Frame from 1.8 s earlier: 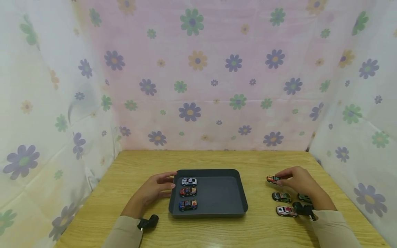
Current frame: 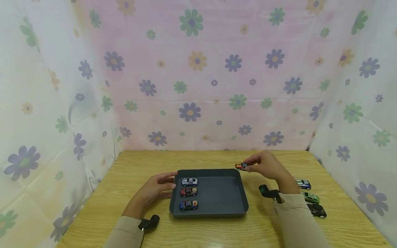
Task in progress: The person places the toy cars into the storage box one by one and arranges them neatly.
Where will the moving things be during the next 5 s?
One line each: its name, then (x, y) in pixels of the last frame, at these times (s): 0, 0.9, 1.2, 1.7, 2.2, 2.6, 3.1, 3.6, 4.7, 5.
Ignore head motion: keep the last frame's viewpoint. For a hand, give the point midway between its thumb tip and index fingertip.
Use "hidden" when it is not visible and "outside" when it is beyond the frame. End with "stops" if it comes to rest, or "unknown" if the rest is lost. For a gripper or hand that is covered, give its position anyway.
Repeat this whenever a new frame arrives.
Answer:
orange and red toy car: (243, 167) (223, 170) (218, 172) (214, 177) (212, 179) stops
right hand: (241, 167) (220, 169) (215, 172) (210, 176) (208, 178) stops

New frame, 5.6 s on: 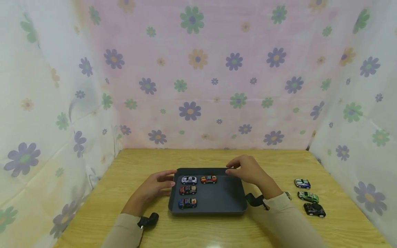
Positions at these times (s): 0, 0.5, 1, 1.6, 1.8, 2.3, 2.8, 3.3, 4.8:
dark green and black toy car: (287, 195) (287, 195) (287, 195) (287, 195) (287, 195) (282, 196) (282, 196) (281, 195) (255, 179)
right hand: (222, 170) (245, 168) (270, 182) (279, 190) (280, 190) (280, 193) (279, 195) (278, 195) (253, 179)

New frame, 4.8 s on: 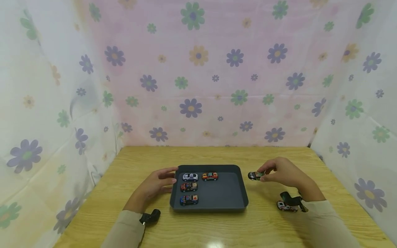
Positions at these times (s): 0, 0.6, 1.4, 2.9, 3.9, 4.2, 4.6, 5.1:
dark green and black toy car: (256, 176) (242, 174) (227, 176) (212, 185) stops
right hand: (254, 176) (240, 174) (224, 177) (209, 184) (207, 186) (207, 186) (207, 185) (212, 182)

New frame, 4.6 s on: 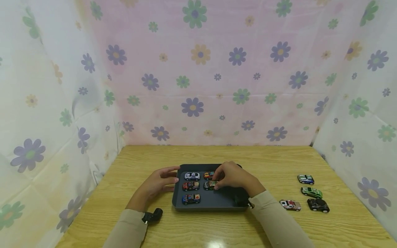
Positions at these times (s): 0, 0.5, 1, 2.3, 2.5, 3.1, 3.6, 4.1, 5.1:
white and red toy car: (290, 205) (290, 205) (290, 205) (290, 205) (290, 205) (289, 206) (284, 201) (276, 191) (250, 173)
right hand: (209, 185) (214, 181) (227, 178) (280, 193) (283, 199) (282, 205) (277, 201) (270, 191) (244, 175)

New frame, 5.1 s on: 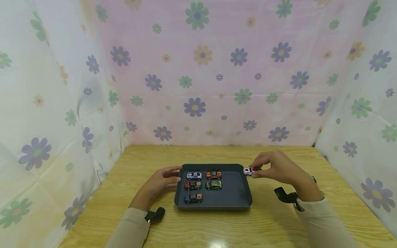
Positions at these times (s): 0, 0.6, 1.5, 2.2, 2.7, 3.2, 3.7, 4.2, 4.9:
white and red toy car: (251, 172) (235, 172) (223, 186) (220, 191) (217, 195) stops
right hand: (246, 174) (230, 174) (217, 187) (214, 190) (213, 194) (213, 195) (212, 194) (211, 194) (229, 181)

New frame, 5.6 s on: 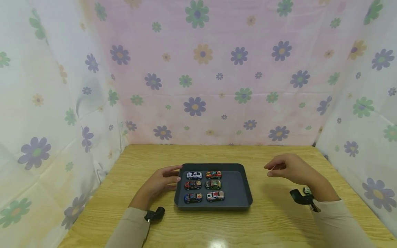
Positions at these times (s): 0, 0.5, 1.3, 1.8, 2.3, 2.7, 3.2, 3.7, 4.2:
white, blue and green toy car: (308, 179) (308, 179) (308, 179) (306, 179) (301, 179) (296, 180) (288, 179) (280, 179) (276, 174)
right hand: (262, 172) (284, 166) (305, 172) (304, 175) (297, 177) (293, 177) (285, 177) (276, 177) (272, 173)

